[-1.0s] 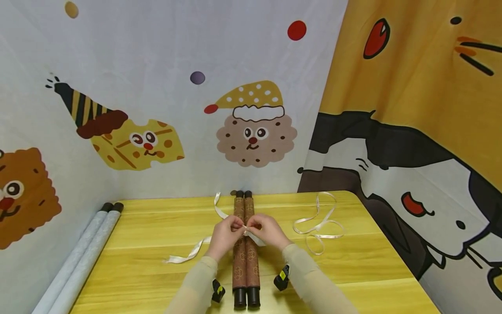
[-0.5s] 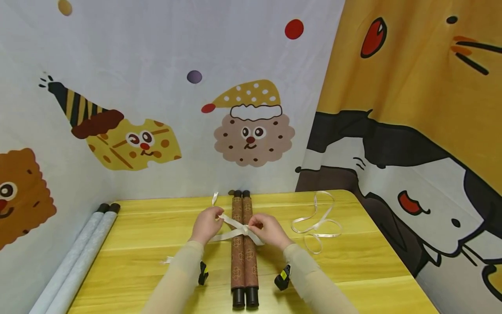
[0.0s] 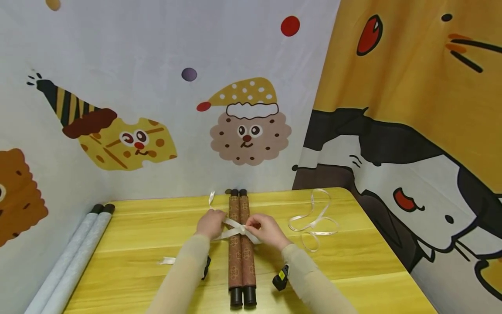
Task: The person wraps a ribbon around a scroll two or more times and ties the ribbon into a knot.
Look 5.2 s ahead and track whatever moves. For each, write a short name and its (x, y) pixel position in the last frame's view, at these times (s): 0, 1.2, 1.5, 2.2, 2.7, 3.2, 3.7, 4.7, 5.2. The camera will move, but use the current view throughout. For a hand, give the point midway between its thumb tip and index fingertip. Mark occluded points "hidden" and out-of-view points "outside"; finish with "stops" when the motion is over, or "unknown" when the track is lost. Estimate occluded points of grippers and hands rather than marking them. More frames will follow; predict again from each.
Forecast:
left hand: (224, 223) (187, 217) (213, 229) (258, 246) (241, 237) (237, 221) (235, 222) (222, 230) (221, 231)
right hand: (247, 229) (247, 225) (247, 224) (249, 221) (246, 221) (242, 221) (237, 222) (252, 247) (267, 244)

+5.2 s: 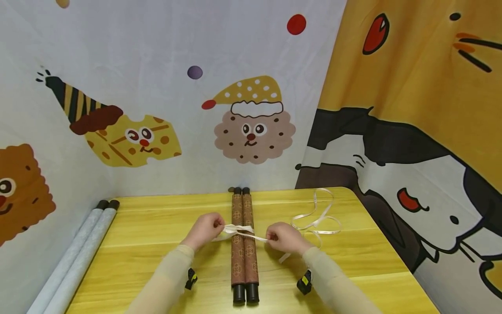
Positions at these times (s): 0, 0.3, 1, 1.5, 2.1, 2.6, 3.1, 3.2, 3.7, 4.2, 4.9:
wide cream satin ribbon: (237, 229) (239, 231) (242, 228) (243, 230) (241, 234) (241, 233) (253, 239) (253, 239) (258, 228) (250, 229) (249, 229)
left hand: (224, 229) (223, 233) (223, 228) (225, 223) (222, 243) (229, 232) (252, 239) (255, 239) (253, 233) (248, 230) (246, 230)
right hand: (270, 242) (277, 240) (283, 231) (282, 235) (280, 241) (279, 244) (277, 239) (275, 237) (268, 232) (258, 236) (255, 235)

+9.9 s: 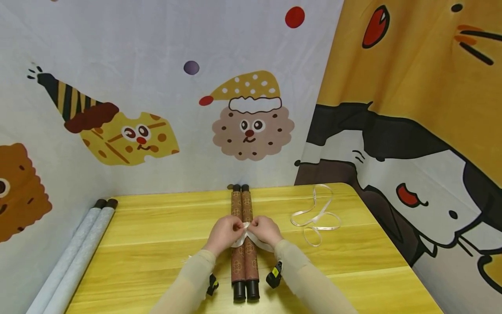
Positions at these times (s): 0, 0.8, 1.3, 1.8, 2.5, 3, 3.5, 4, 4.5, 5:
left hand: (245, 231) (245, 229) (246, 229) (245, 230) (245, 232) (242, 226) (241, 224) (240, 223) stops
right hand: (254, 230) (258, 234) (255, 234) (251, 233) (253, 227) (251, 225) (249, 225) (251, 222) (246, 217) (236, 243)

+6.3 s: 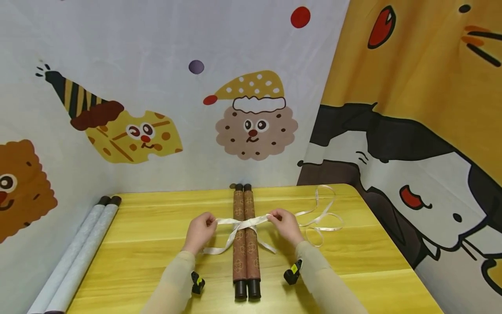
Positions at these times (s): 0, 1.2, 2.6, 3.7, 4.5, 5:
left hand: (217, 223) (203, 227) (222, 231) (228, 239) (200, 245) (224, 224)
right hand: (269, 218) (285, 222) (277, 218) (258, 227) (290, 221) (265, 236)

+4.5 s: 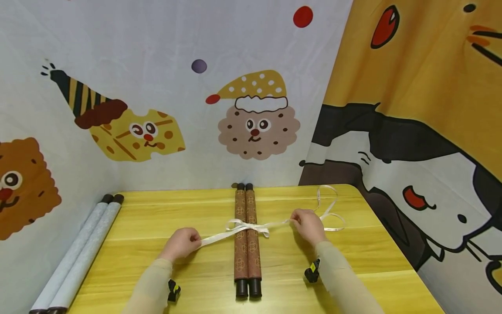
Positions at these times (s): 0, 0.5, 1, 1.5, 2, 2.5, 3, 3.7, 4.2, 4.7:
left hand: (201, 243) (225, 223) (237, 222) (235, 222) (225, 225) (223, 225) (225, 220) (218, 220) (235, 247) (244, 256)
right hand: (292, 221) (267, 236) (265, 231) (267, 226) (272, 230) (274, 230) (271, 221) (272, 210) (263, 242) (253, 254)

